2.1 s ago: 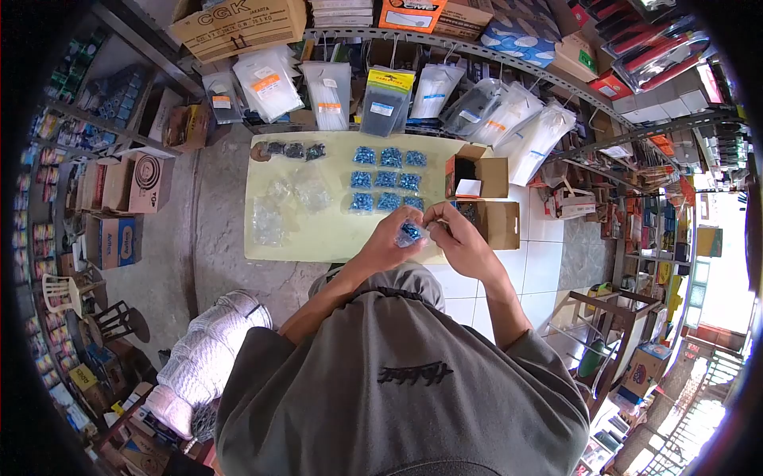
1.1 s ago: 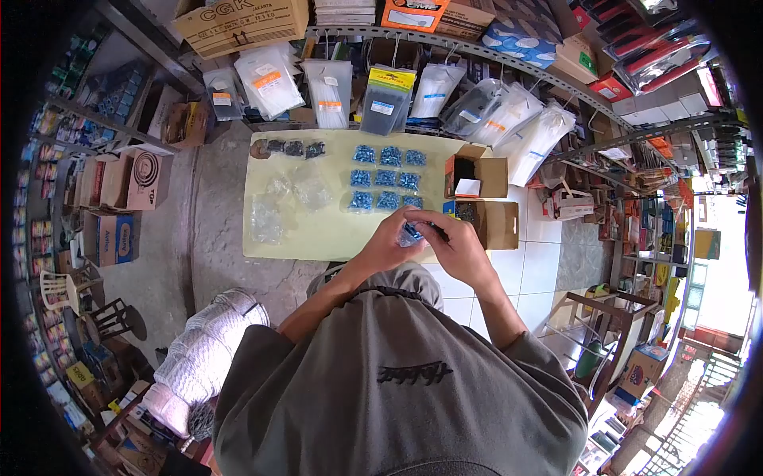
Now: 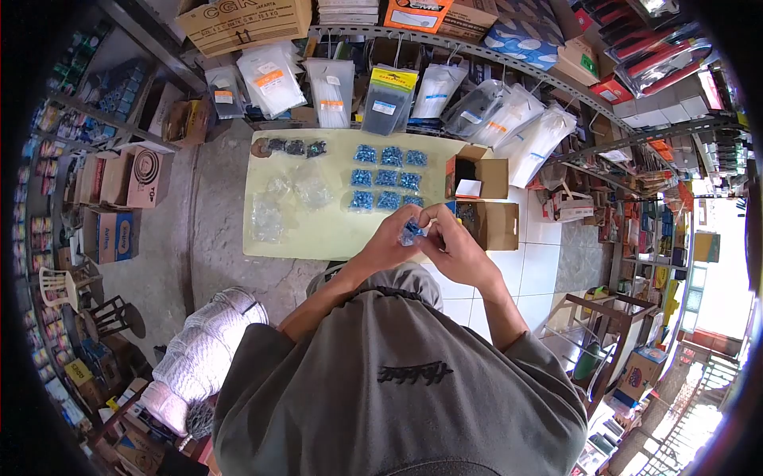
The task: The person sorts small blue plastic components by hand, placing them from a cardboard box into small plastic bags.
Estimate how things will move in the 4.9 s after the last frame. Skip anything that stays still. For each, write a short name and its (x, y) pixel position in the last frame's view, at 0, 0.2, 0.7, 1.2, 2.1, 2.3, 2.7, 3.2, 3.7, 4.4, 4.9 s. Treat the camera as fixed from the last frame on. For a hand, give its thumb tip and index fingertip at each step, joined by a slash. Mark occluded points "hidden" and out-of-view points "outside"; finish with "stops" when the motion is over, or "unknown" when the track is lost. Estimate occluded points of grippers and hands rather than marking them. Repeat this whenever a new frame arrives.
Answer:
handful of small blue components: hidden hidden hidden hidden hidden hidden (466, 225) (487, 218) (452, 225) stops
left hand: (425, 243)/(422, 223) (427, 242)/(422, 222) (427, 244)/(425, 218) (423, 243)/(420, 227) (432, 244)/(430, 227) (431, 243)/(428, 228) (430, 241)/(426, 226) (434, 242)/(432, 225) (435, 239)/(436, 216) stops
right hand: (428, 240)/(428, 227) (437, 238)/(432, 224) (436, 240)/(432, 226) (467, 231)/(465, 217) (458, 230)/(457, 229) (460, 230)/(458, 229) (465, 223)/(464, 224) (495, 210)/(479, 208) (443, 225)/(437, 215) (442, 225)/(436, 223) (441, 225)/(440, 217)

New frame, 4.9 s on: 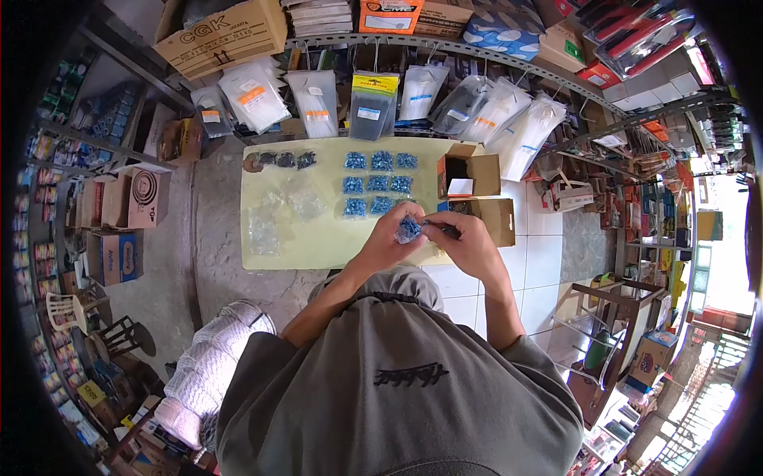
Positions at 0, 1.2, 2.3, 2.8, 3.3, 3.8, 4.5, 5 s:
small clear bag of blue components: (408, 228) (411, 231) (424, 236) (436, 236) (451, 239) (450, 242) (388, 233) (368, 229)
handful of small blue components: hidden hidden hidden (459, 224) (492, 227) (490, 226) (424, 234) (392, 230)
left hand: (423, 238)/(420, 217) (425, 240)/(422, 220) (439, 242)/(434, 228) (452, 243)/(446, 230) (466, 246)/(460, 234) (464, 248)/(458, 235) (403, 242)/(399, 223) (381, 239)/(381, 213)
right hand: (427, 230)/(426, 221) (434, 235)/(437, 216) (454, 232)/(452, 232) (454, 227)/(457, 226) (497, 220)/(493, 220) (497, 217)/(483, 214) (414, 238)/(417, 232) (381, 228)/(384, 225)

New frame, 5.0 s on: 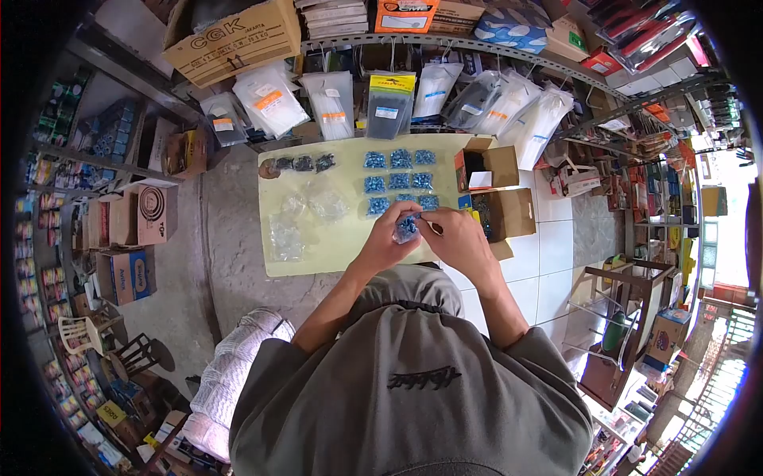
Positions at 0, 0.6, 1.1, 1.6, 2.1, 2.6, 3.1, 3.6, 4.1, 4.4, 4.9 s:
small clear bag of blue components: (405, 227) (426, 222) (445, 217) (453, 215) (457, 217) (454, 219) (456, 215) (454, 213) (448, 216) (445, 218) (451, 219)
handful of small blue components: (432, 226) (444, 222) (469, 217) (481, 216) (492, 197) (482, 216) hidden hidden hidden hidden hidden
left hand: (419, 236)/(418, 210) (438, 233)/(437, 201) (456, 225)/(456, 196) (463, 224)/(462, 197) (466, 224)/(464, 197) (466, 223)/(466, 198) (465, 222)/(464, 199) (465, 223)/(464, 196) (458, 224)/(457, 200) (456, 226)/(453, 202) (462, 226)/(460, 203)
right hand: (422, 224)/(423, 222) (437, 226)/(437, 219) (458, 219)/(455, 214) (473, 219)/(474, 212) (488, 200)/(481, 192) (469, 215)/(466, 208) (481, 210)/(471, 200) (474, 213)/(472, 191) (497, 210)/(493, 204) (479, 229)/(478, 225) (477, 229)/(477, 225)

